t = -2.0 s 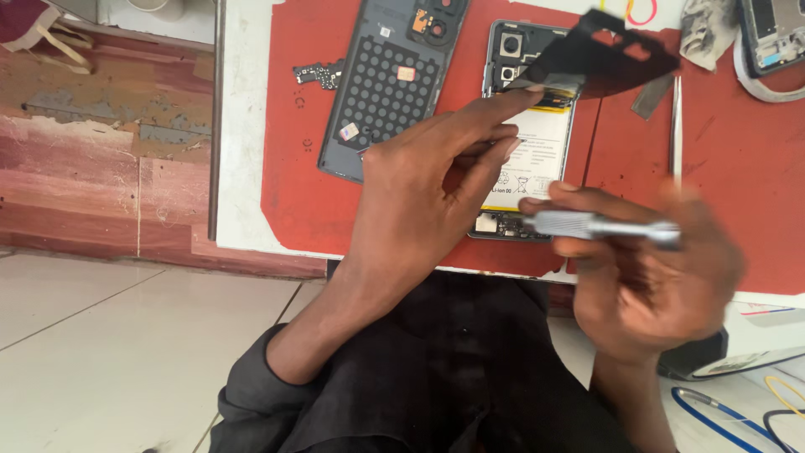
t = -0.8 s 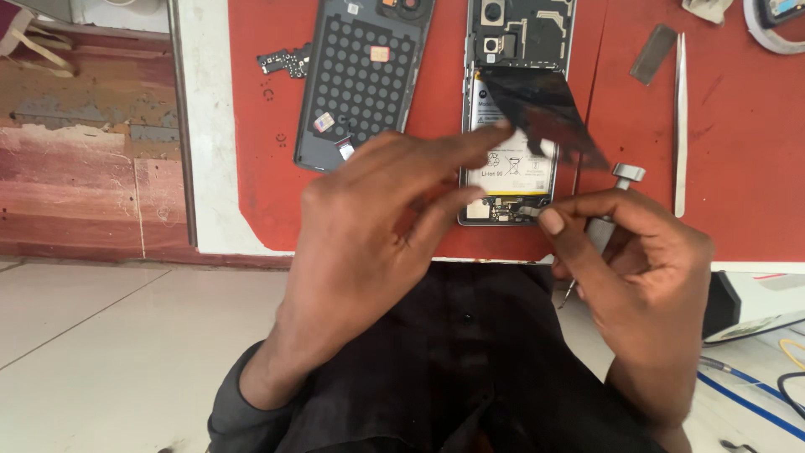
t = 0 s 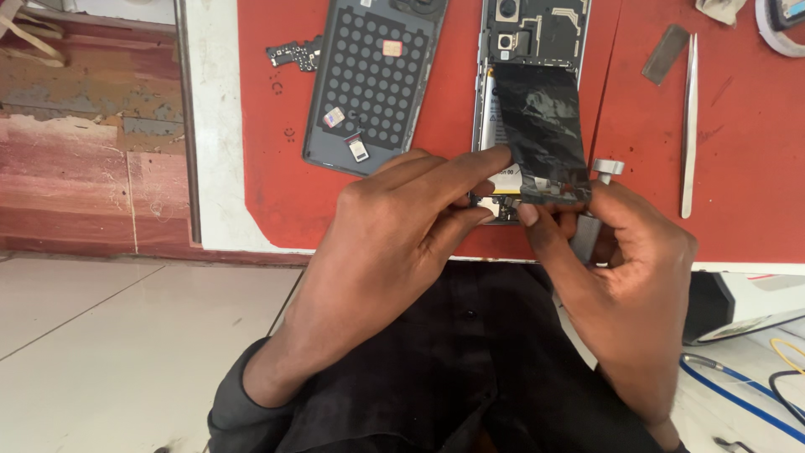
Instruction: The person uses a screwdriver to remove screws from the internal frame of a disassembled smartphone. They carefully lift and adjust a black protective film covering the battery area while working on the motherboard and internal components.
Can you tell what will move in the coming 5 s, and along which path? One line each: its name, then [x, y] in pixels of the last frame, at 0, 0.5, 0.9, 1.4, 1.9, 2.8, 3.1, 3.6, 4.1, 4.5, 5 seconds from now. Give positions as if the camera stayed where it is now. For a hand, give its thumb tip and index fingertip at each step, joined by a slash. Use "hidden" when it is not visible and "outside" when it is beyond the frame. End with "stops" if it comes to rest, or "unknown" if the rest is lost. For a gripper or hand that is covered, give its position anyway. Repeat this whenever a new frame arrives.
silver precision screwdriver: [586, 232] [588, 233] [592, 237] [586, 241] [584, 251] [592, 236] [581, 247] [592, 234] [597, 237] [588, 230] [589, 236]
black protective film: [542, 132] [541, 129] [541, 126] [540, 129] [546, 131] [523, 117] [523, 117] [523, 117] [522, 112] [541, 118] [547, 113]
small metal connector bracket: [513, 204] [513, 204] [518, 209] [508, 207] [514, 211] [553, 217] [548, 218] [539, 220] [531, 216] [526, 212] [520, 208]
left hand: [479, 211]/[496, 148] [479, 213]/[495, 149] [490, 223]/[505, 160] [483, 220]/[495, 151] [492, 220]/[504, 154] [543, 241]/[570, 167] [538, 242]/[588, 177] [537, 248]/[567, 179] [490, 226]/[543, 158] [516, 208]/[565, 128] [494, 199]/[566, 125]
right hand: [522, 208]/[537, 214] [527, 216]/[543, 218] [532, 227]/[545, 214] [521, 219]/[541, 201] [528, 228]/[547, 219] [567, 236]/[548, 220] [558, 223]/[545, 217] [547, 235]/[550, 211] [547, 228]/[555, 220] [527, 216]/[537, 208] [529, 213]/[538, 211]

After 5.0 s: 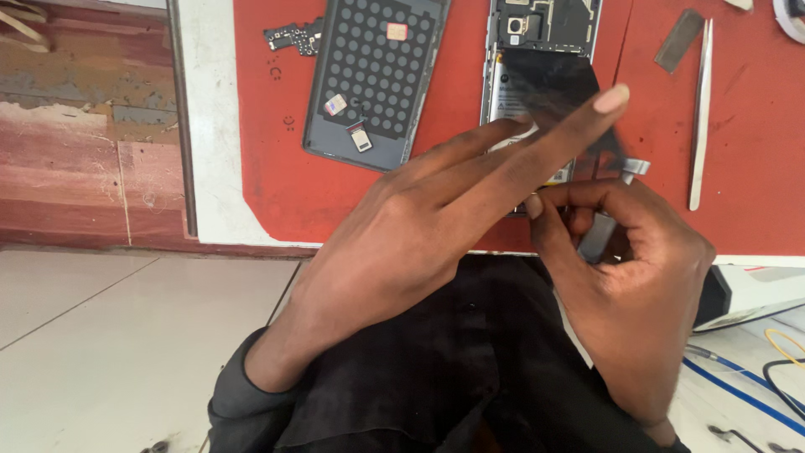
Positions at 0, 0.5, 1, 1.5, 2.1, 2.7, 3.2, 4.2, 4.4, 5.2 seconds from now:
silver precision screwdriver: [600, 230] [605, 224] [619, 202] [616, 185] [600, 173] [601, 172] [602, 171] [603, 194] [598, 182] [574, 182]
black protective film: [562, 101] [623, 43] [606, 31] [555, 29] [549, 36] [557, 40] [568, 29] [577, 22] stops
left hand: [502, 191]/[583, 112] [464, 200]/[564, 114] [482, 205]/[535, 104] [476, 212]/[547, 107] [470, 204]/[511, 91] [473, 205]/[511, 94] [474, 209]/[506, 87] [483, 211]/[492, 81] [487, 210]/[491, 80] [495, 204]/[486, 81]
right hand: [537, 207]/[547, 205] [532, 208]/[546, 208] [573, 209]/[572, 171] [591, 191]/[602, 143] [581, 172]/[659, 117] [576, 170]/[712, 100] [576, 171]/[703, 110] [578, 187]/[759, 146] [567, 179]/[720, 151] [547, 176]/[666, 147]

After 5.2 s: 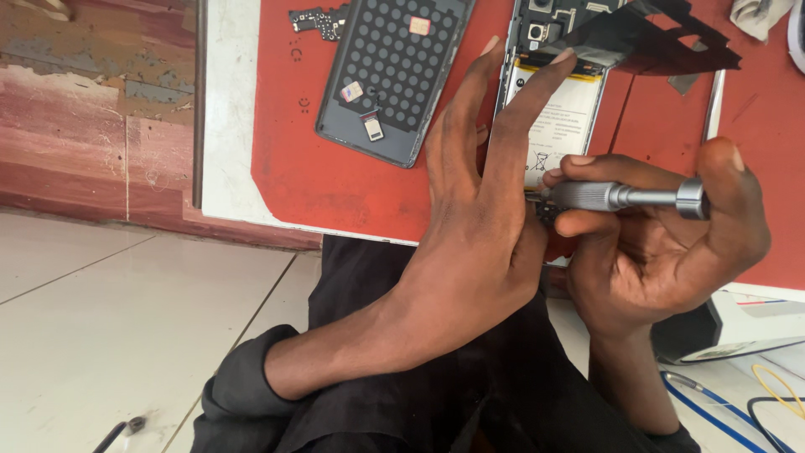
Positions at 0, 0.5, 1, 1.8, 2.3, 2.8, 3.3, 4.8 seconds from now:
silver precision screwdriver: [606, 196] [624, 172] [626, 153] [626, 151] [622, 149] [622, 147] [612, 169] [568, 214]
black protective film: [642, 42] [645, 42] [647, 44] [649, 34] [647, 36] [649, 36] [633, 48] [642, 59]
left hand: [524, 211]/[543, 87] [514, 213]/[546, 89] [515, 211]/[541, 80] [516, 210]/[535, 72] [516, 208]/[536, 72] [517, 206]/[536, 73] [518, 208]/[535, 73] [533, 219]/[554, 109]
right hand: [576, 188]/[708, 169] [585, 185]/[744, 130] [590, 179]/[717, 112] [583, 168]/[720, 107] [585, 165]/[728, 98] [587, 165]/[726, 100] [595, 170]/[700, 121] [581, 204]/[624, 201]

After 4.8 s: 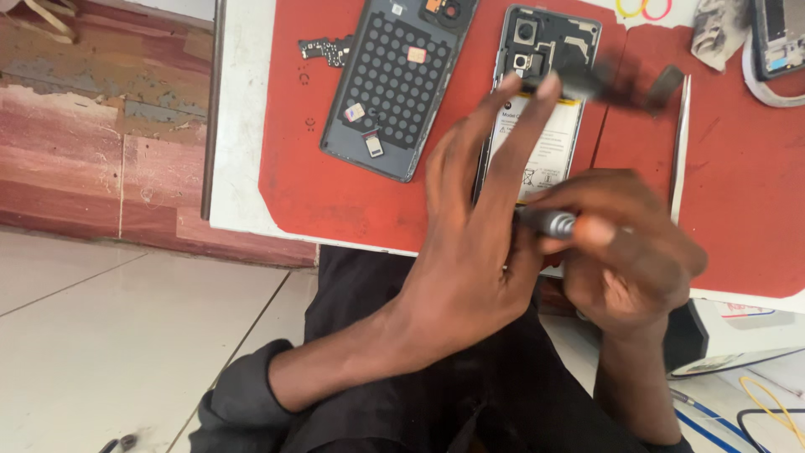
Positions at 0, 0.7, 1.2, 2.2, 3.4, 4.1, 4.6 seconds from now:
silver precision screwdriver: [548, 223] [563, 218] [570, 224] [524, 107] [620, 191] stops
black protective film: [610, 83] [573, 134] [573, 134] hidden [556, 133] stops
left hand: [516, 228]/[533, 126] [510, 320]/[513, 316] [434, 183]/[384, 24] [411, 166]/[379, 62] [503, 210]/[514, 185] [501, 213]/[507, 198] [493, 223]/[491, 214]
right hand: [560, 214]/[598, 210] [580, 195]/[604, 188] [592, 209]/[613, 203] [517, 132]/[607, 65] [600, 202]/[716, 164] [590, 205]/[706, 166] [589, 202]/[707, 169]

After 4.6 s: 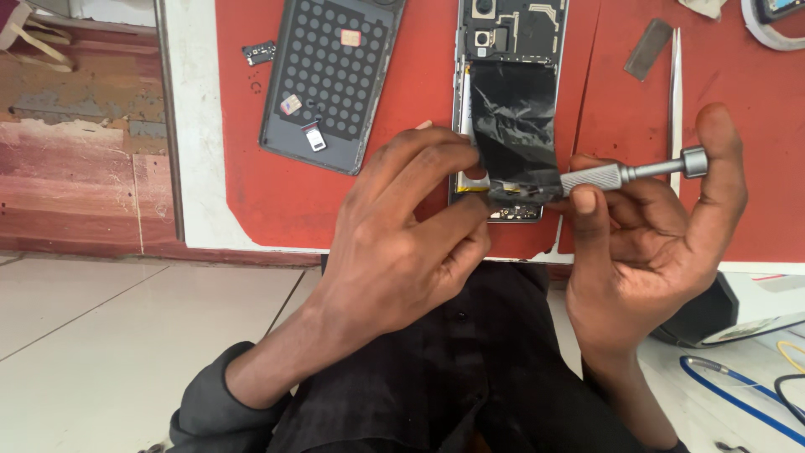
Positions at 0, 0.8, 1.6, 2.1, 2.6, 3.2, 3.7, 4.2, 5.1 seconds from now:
silver precision screwdriver: [609, 176] [605, 181] [608, 193] [608, 201] [598, 202] [546, 222] [539, 233] stops
black protective film: [516, 130] [505, 134] [507, 131] [511, 135] [508, 132] [512, 133] [535, 97] [531, 115] [532, 126]
left hand: [475, 226]/[471, 217] [491, 218]/[475, 206] [494, 220]/[470, 207] [476, 211]/[471, 183] [480, 211]/[472, 178] [475, 216]/[478, 193] [484, 208]/[526, 121] [482, 214]/[512, 130] [482, 231]/[507, 150]
right hand: [582, 190]/[711, 141] [586, 189]/[698, 138] [580, 206]/[716, 158] [586, 212]/[731, 173] [575, 212]/[706, 184] [565, 214]/[596, 212] [575, 213]/[581, 229] [556, 222]/[576, 224] [562, 208]/[574, 219]

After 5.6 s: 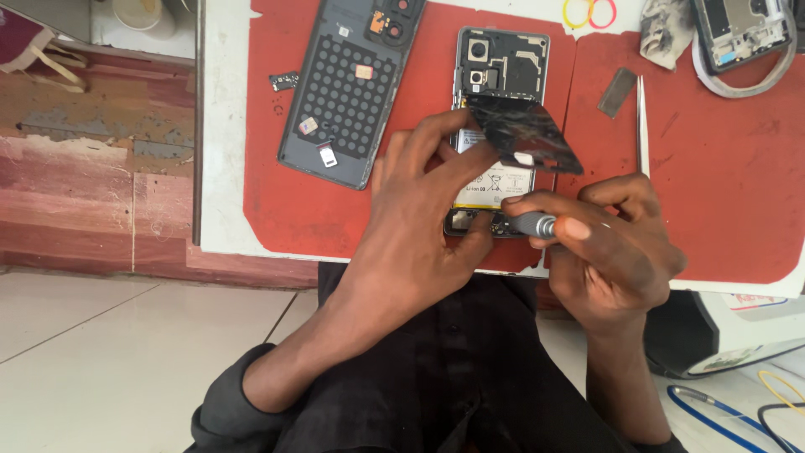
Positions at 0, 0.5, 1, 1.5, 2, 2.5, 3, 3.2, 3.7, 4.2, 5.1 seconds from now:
silver precision screwdriver: [533, 224] [664, 186] [609, 160] stops
black protective film: [523, 132] [526, 148] [534, 151] [537, 150] [541, 149] [540, 151] [547, 159] stops
black motherboard cover plate: [506, 65] [506, 65] [506, 65] [541, 54] [545, 55] [548, 63] [540, 55] [543, 59] [543, 64] [552, 61] [533, 48]
left hand: [478, 232]/[492, 156] [486, 211]/[465, 167] [499, 217]/[522, 174] [502, 212]/[527, 171] [507, 212]/[529, 168] [503, 214]/[523, 94] [541, 249]/[540, 87] [534, 244]/[537, 80] [514, 230]/[543, 78] [544, 250]/[575, 102] [544, 191]/[537, 181]
right hand: [559, 210]/[570, 204] [646, 175]/[730, 123] [606, 79]/[631, 44] [577, 65]/[586, 54] [558, 64]/[581, 55] [555, 62]/[572, 56] [559, 62]/[576, 59] [570, 62]/[582, 51] [559, 66]/[576, 57] [656, 113]/[639, 118] [565, 186]/[564, 175]

